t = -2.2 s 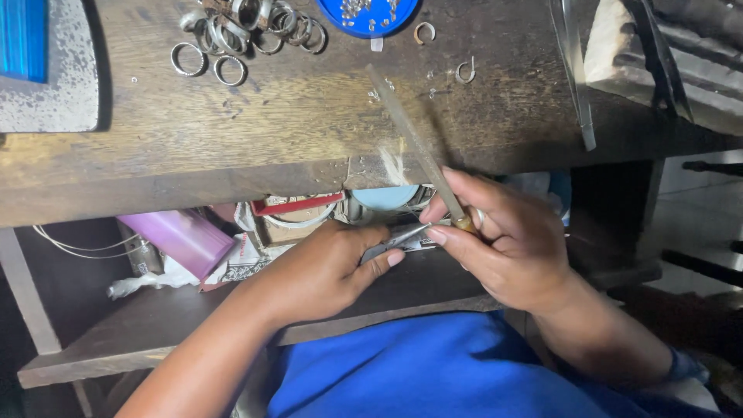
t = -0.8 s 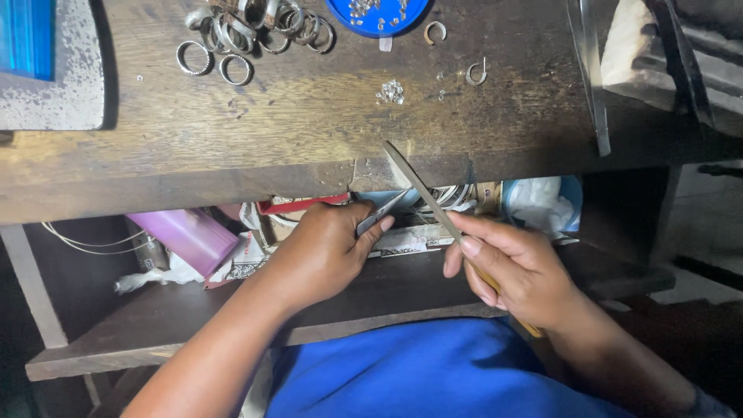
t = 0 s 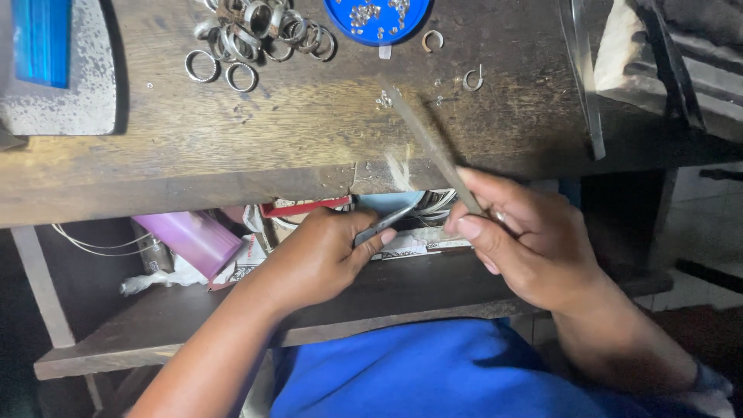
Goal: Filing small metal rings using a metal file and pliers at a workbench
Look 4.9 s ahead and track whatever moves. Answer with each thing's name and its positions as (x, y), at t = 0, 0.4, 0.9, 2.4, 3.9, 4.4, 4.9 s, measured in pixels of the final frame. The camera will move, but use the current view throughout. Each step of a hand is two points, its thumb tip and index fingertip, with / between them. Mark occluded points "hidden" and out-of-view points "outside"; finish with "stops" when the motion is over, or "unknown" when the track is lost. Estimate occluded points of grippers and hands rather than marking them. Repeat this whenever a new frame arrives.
metal file with yellow-brown handle: (460, 190) (437, 199) (440, 194) (462, 188) (458, 233) (450, 241) (444, 202)
steel needle-nose pliers: (374, 231) (375, 248) (375, 251) (370, 230) (373, 224) (372, 223) (374, 250)
left hand: (390, 239)/(368, 251) (395, 258)/(378, 262) (398, 263)/(378, 265) (389, 236)/(365, 248) (389, 226)/(368, 242) (390, 226)/(369, 242) (396, 258)/(382, 263)
right hand: (467, 220)/(455, 169) (427, 234)/(429, 184) (431, 234)/(444, 177) (455, 225)/(462, 164) (475, 258)/(462, 217) (465, 265)/(451, 224) (434, 246)/(447, 184)

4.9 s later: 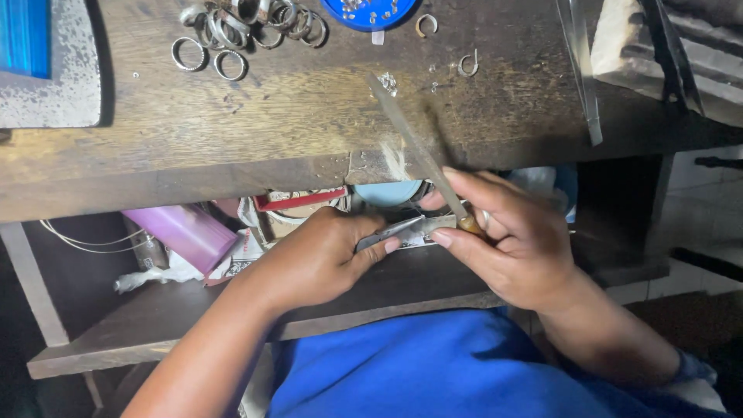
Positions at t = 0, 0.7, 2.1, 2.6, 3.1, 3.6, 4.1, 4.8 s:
metal file with yellow-brown handle: (445, 189) (440, 186) (445, 219) (443, 219) (453, 226) (445, 172) (444, 169) (458, 169)
steel needle-nose pliers: (374, 239) (376, 245) (368, 213) (368, 213) (368, 213) (377, 230) (378, 240) (369, 217)
left hand: (396, 247)/(382, 253) (398, 257)/(377, 259) (382, 213)/(364, 230) (384, 215)/(361, 233) (385, 215)/(363, 232) (400, 237)/(386, 246) (406, 252)/(383, 257) (390, 221)/(367, 242)
right hand: (434, 234)/(448, 170) (431, 233)/(447, 169) (463, 236)/(443, 202) (460, 237)/(443, 203) (471, 243)/(453, 209) (435, 226)/(455, 161) (435, 224)/(458, 161) (450, 212)/(466, 149)

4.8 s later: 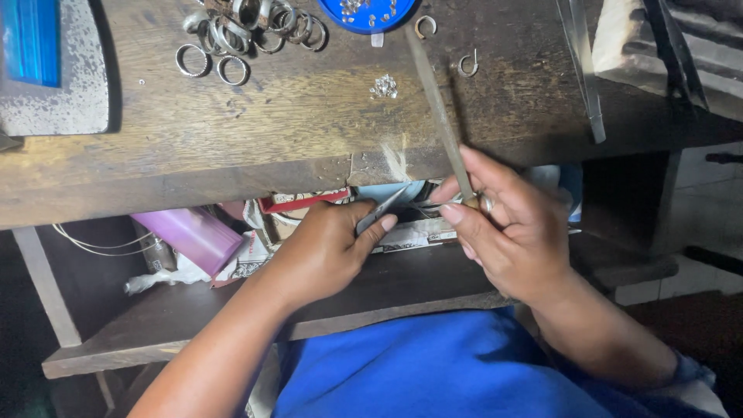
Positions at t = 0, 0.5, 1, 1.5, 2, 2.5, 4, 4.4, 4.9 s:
metal file with yellow-brown handle: (459, 170) (441, 220) (443, 225) (452, 233) (443, 223) (442, 221) (496, 75) (511, 59) (518, 54)
steel needle-nose pliers: (370, 218) (373, 217) (374, 218) (373, 216) (373, 217) (374, 216) (314, 116) (271, 135) (268, 136)
left hand: (391, 222)/(369, 243) (394, 216)/(369, 241) (394, 218)/(367, 245) (393, 219)/(366, 246) (395, 220)/(366, 246) (396, 220)/(367, 246) (363, 109)/(323, 152) (333, 126)/(324, 164) (335, 129)/(328, 169)
right hand: (451, 213)/(466, 150) (454, 237)/(437, 197) (462, 245)/(446, 209) (467, 253)/(453, 217) (458, 241)/(443, 206) (458, 241)/(441, 204) (480, 98)/(466, 29) (497, 96)/(492, 24) (499, 89)/(511, 11)

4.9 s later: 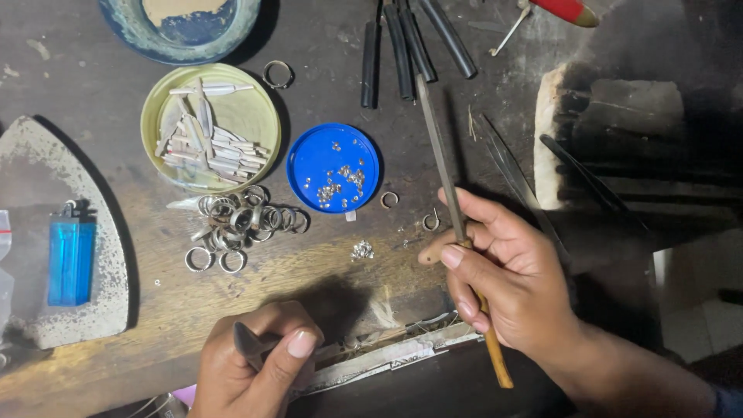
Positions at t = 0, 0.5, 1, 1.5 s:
metal file with yellow-brown handle: (459, 226) (456, 228) (395, 217) (412, 216)
left hand: (306, 335)/(308, 358) (306, 335)/(307, 359) (299, 335)/(299, 359) (296, 335)/(290, 360)
right hand: (449, 256)/(446, 194) (446, 260)/(445, 195) (386, 257)/(388, 194) (404, 258)/(408, 194)

